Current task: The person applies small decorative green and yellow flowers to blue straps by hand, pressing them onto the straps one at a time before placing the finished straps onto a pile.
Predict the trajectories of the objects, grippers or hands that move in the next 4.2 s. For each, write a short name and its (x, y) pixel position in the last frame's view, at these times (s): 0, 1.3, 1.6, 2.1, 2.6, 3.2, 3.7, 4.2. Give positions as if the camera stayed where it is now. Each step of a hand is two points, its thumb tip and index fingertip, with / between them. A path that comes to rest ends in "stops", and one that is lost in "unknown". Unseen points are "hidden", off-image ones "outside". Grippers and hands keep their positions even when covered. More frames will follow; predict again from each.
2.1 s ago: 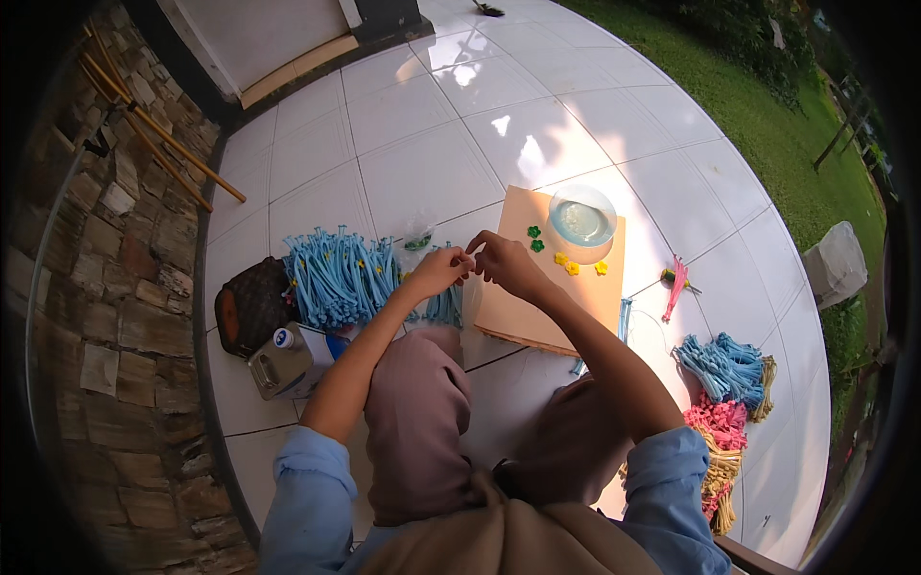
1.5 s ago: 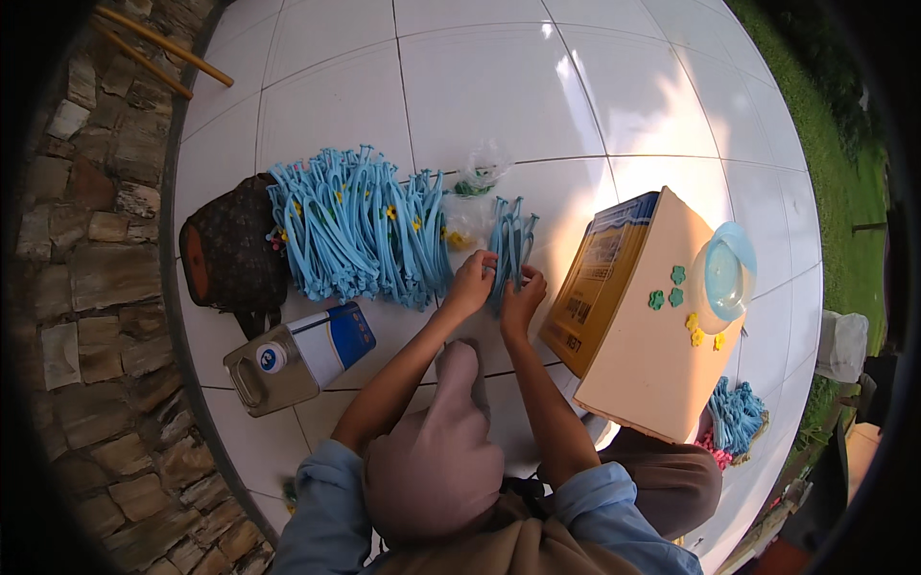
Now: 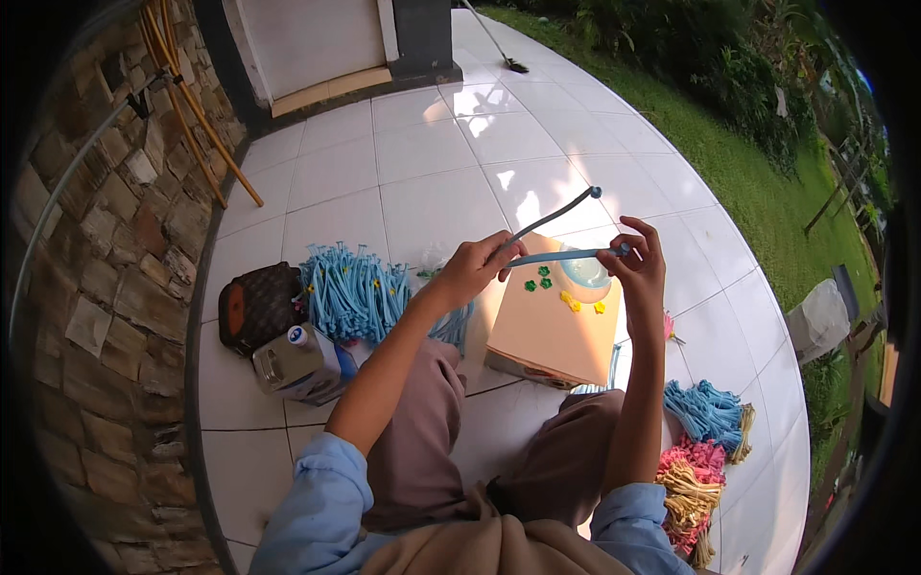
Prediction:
pair of blue straps: (509, 256) (509, 263) (491, 263) (522, 270) (522, 277) (524, 278) (522, 277) (496, 271)
left hand: (518, 247)/(521, 256) (513, 248)/(525, 256) (488, 228)/(503, 241) (524, 249)/(534, 273) (529, 268)/(526, 296) (534, 267)/(534, 294) (534, 261)/(529, 286) (508, 262)/(487, 286)
right hand: (599, 257)/(622, 218) (586, 253)/(594, 228) (562, 272)/(580, 247) (543, 270)/(557, 245) (563, 259)/(584, 249) (603, 259)/(604, 255) (563, 292)/(573, 305) (589, 247)/(625, 225)

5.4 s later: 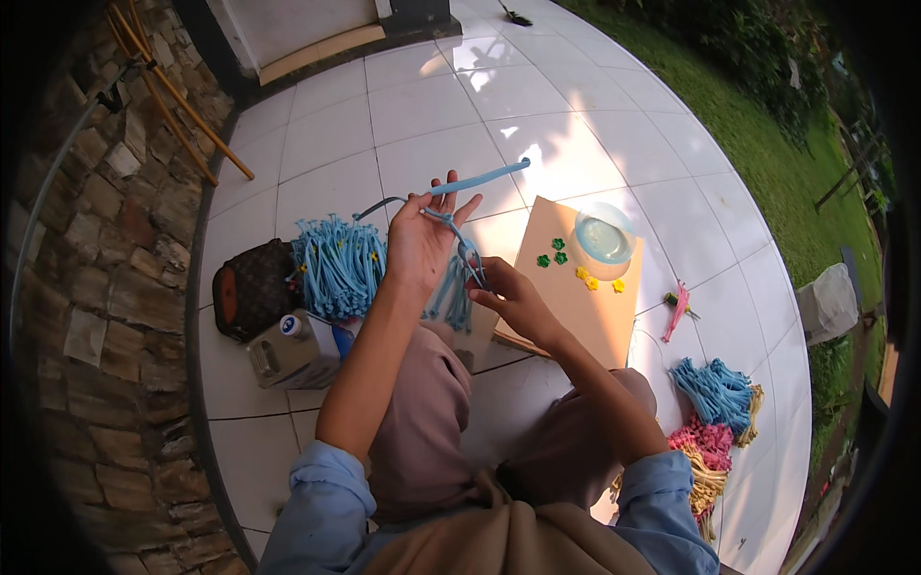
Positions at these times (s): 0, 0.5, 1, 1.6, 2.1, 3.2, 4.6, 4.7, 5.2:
pair of blue straps: (443, 218) (474, 268) (500, 277) (487, 258) (484, 250) (502, 251) (514, 247) stops
small yellow flower: (581, 273) (581, 273) (581, 273) (581, 273) (581, 273) (544, 268) (542, 246) (541, 247) (553, 245)
left hand: (428, 190)/(429, 187) (470, 270)/(501, 239) (516, 289)/(505, 284) (504, 262)/(484, 254) (501, 256)/(487, 252) (532, 261)/(496, 256) (530, 259)/(518, 249) (528, 260)/(518, 249) (531, 262)/(516, 258)
right hand: (475, 285)/(474, 261) (492, 279)/(484, 277) (600, 280)/(630, 226) (614, 243)/(624, 220) (588, 280)/(587, 267) (547, 284)/(551, 259) (555, 243)/(584, 235) (554, 244)/(586, 233) (547, 245)/(584, 218)

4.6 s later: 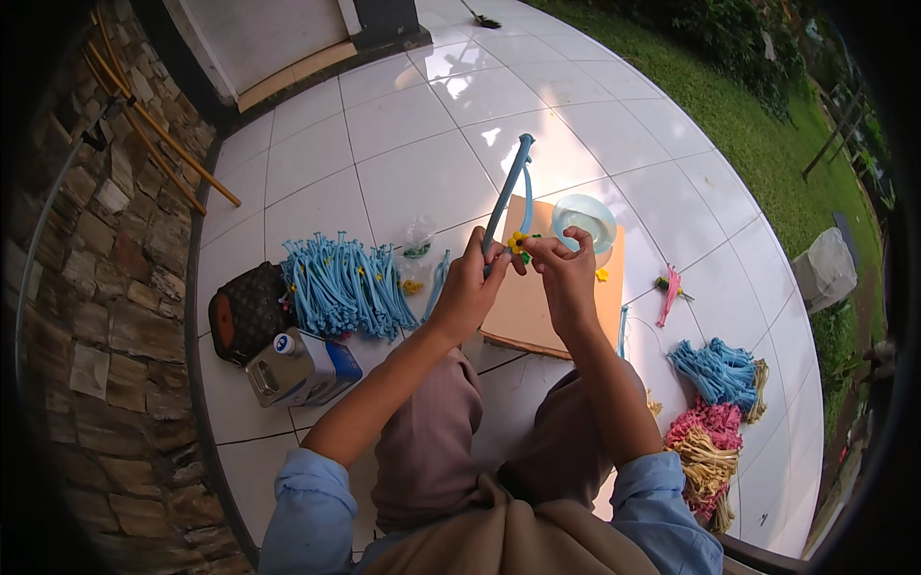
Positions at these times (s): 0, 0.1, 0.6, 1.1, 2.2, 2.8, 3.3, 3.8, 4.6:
pair of blue straps: (489, 247) (491, 247) (494, 251) (445, 237) (465, 217) (457, 218) (445, 238) (444, 242) (454, 242)
small yellow flower: (518, 243) (517, 245) (527, 241) (469, 216) hidden hidden hidden hidden hidden
small green flower: (522, 258) (522, 258) (522, 258) (522, 258) (522, 258) (522, 258) (522, 258) (514, 253) (496, 243)
left hand: (507, 257)/(494, 248) (505, 259)/(494, 249) (508, 260)/(492, 257) (458, 231)/(444, 225) (481, 225)/(476, 222) (452, 215)/(464, 211) (448, 218)/(457, 237) (449, 225)/(454, 242) (489, 240)/(471, 240)
right hand: (530, 239)/(560, 228) (528, 240)/(562, 226) (520, 241)/(557, 211) (471, 277)/(470, 242) (527, 228)/(528, 185) (545, 235)/(557, 202) (535, 261)/(542, 240) (529, 260)/(516, 236) (500, 259)/(498, 219)

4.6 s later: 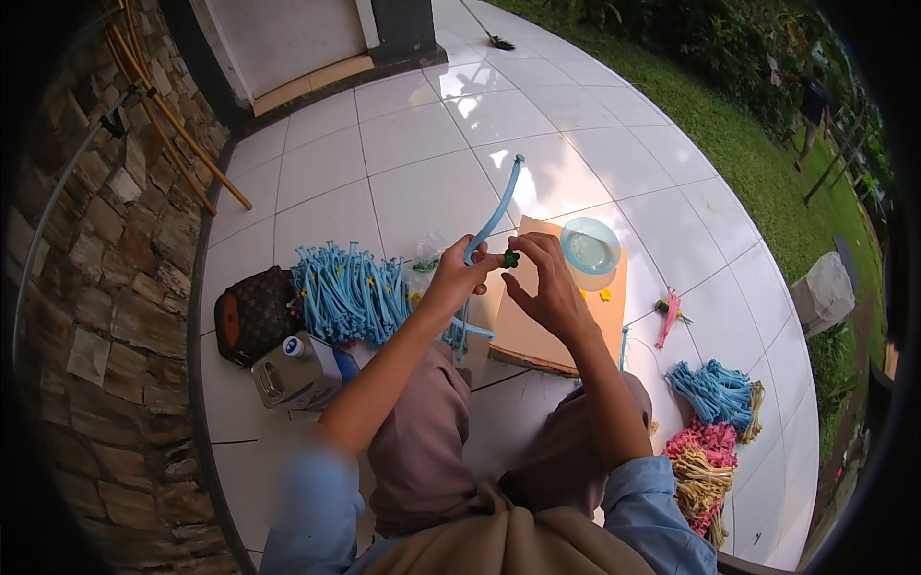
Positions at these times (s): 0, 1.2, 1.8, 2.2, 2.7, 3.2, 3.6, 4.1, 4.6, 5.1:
pair of blue straps: (471, 256) (501, 247) (503, 251) (491, 264) (502, 260) (508, 252) (498, 250) (496, 258) (487, 261) (486, 265)
small green flower: (511, 259) (514, 237) (513, 242) (509, 250) (513, 256) (522, 242) (511, 243) (517, 250) (510, 245) (517, 249)
left hand: (503, 256)/(486, 255) (502, 238)/(506, 262) (500, 240)/(504, 267) (497, 241)/(494, 270) (504, 258)/(508, 272) (511, 251)/(515, 264) (498, 244)/(509, 248) (501, 250)/(508, 260) stops
right hand: (513, 274)/(515, 236) (523, 239)/(556, 223) (526, 243)/(559, 222) (512, 261)/(528, 234) (524, 255)/(545, 233) (526, 245)/(565, 231) (507, 259)/(542, 232) (517, 258)/(535, 229) (507, 261)/(529, 231) (522, 253)/(546, 233)

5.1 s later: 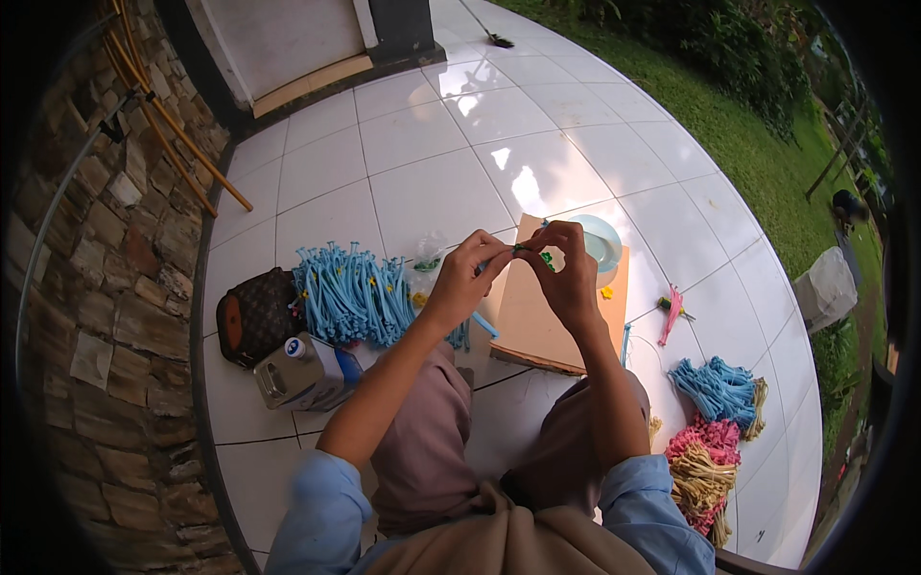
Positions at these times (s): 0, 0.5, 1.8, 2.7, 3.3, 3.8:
pair of blue straps: (486, 264) (508, 253) (478, 251) (509, 243) (508, 243) (501, 248)
small green flower: (517, 249) (527, 240) (517, 239) (523, 231) stops
left hand: (509, 256)/(511, 257) (514, 251)/(520, 255) (519, 245)/(514, 229) (509, 237)/(524, 232) (508, 238)/(521, 233) (516, 241)/(519, 237)
right hand: (522, 252)/(546, 232) (534, 239)/(567, 232) (527, 246)/(556, 235) (535, 229)/(573, 224) stops

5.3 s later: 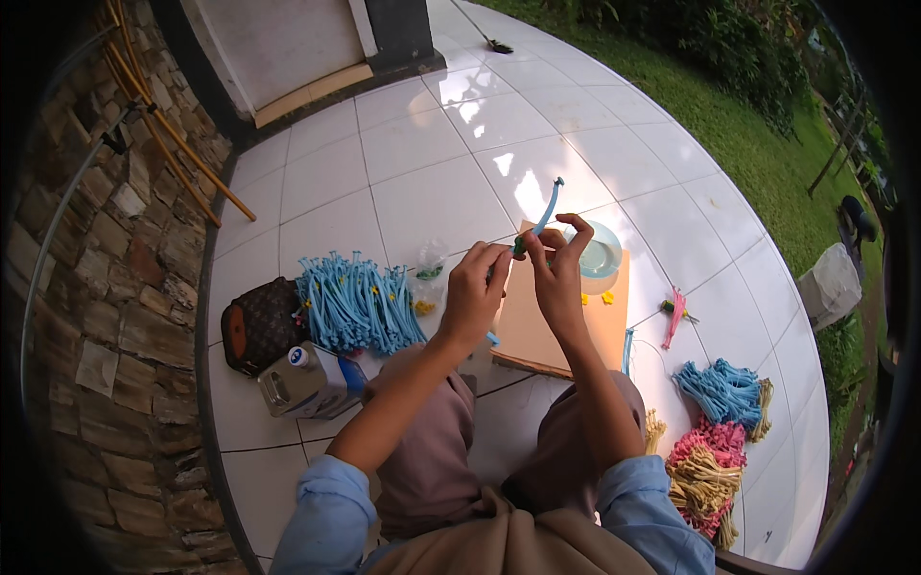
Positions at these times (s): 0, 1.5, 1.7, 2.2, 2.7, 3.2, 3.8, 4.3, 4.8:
pair of blue straps: (512, 252) (507, 256) (508, 258) (507, 258) (509, 271) (502, 268) (485, 269) (442, 232) (395, 246)
small yellow flower: hidden hidden hidden hidden hidden hidden hidden (418, 257) (386, 259)
small green flower: (520, 244) (520, 248) (520, 254) (516, 252) (520, 268) (513, 264) (503, 262) (489, 247) hidden
left hand: (507, 253)/(512, 256) (504, 251)/(508, 275) (503, 250)/(507, 277) (504, 249)/(509, 275) (510, 268)/(504, 277) (500, 263)/(495, 280) (489, 264)/(486, 277) (414, 222)/(404, 198) (377, 198)/(377, 191)
right hand: (524, 235)/(559, 219) (519, 258)/(531, 221) (519, 272)/(523, 235) (527, 257)/(547, 220) (524, 266)/(536, 228) (514, 273)/(524, 235) (502, 263)/(513, 235) (506, 236)/(511, 209) (388, 267)/(398, 242)

